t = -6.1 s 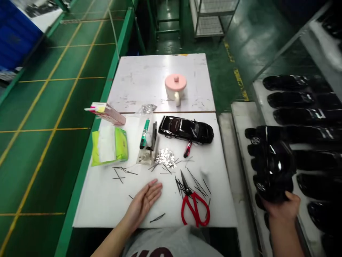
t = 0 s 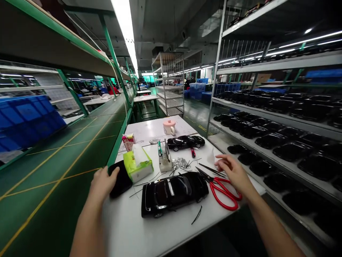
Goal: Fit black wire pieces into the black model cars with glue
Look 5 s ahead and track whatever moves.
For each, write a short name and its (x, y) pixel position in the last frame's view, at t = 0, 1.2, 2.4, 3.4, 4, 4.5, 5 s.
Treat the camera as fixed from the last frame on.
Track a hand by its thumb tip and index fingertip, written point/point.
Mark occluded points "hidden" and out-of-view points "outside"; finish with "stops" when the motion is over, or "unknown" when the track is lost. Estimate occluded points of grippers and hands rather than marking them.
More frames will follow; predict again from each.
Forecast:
black model car: (175, 193) (175, 193) (175, 193) (178, 190) (171, 207) stops
white glue bottle: (211, 157) (211, 157) (211, 157) (204, 199) (204, 204) (204, 204) (207, 203)
right hand: (217, 160)/(214, 158) (214, 160)/(214, 157) (214, 160)/(215, 158) (193, 199)/(197, 197) (193, 208)/(200, 205) (195, 209)/(200, 205) (197, 206)/(203, 201)

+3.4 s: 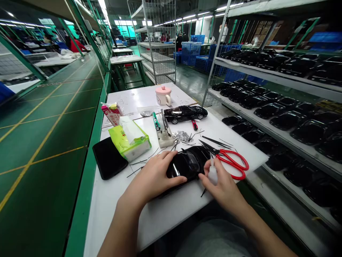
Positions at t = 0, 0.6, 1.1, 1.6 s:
black model car: (183, 167) (176, 184) stops
left hand: (186, 178)/(178, 152) (173, 159)/(169, 157) (174, 159)/(169, 158) (175, 161)/(171, 160)
right hand: (201, 175)/(206, 172) (200, 182)/(208, 179) (202, 183)/(209, 179) (205, 181)/(211, 175)

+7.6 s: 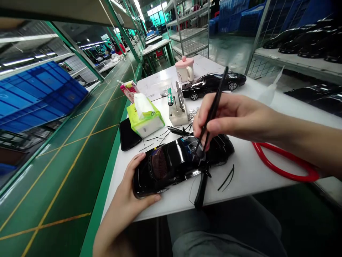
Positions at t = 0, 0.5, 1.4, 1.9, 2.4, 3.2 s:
black tweezers: (214, 109) (220, 139) (215, 158) (224, 163) (230, 159) (229, 161)
right hand: (205, 133)/(207, 125) (198, 163)/(199, 158) (209, 165)/(202, 183) (198, 179)/(195, 176) (199, 178)/(200, 180) (199, 178)/(194, 182)

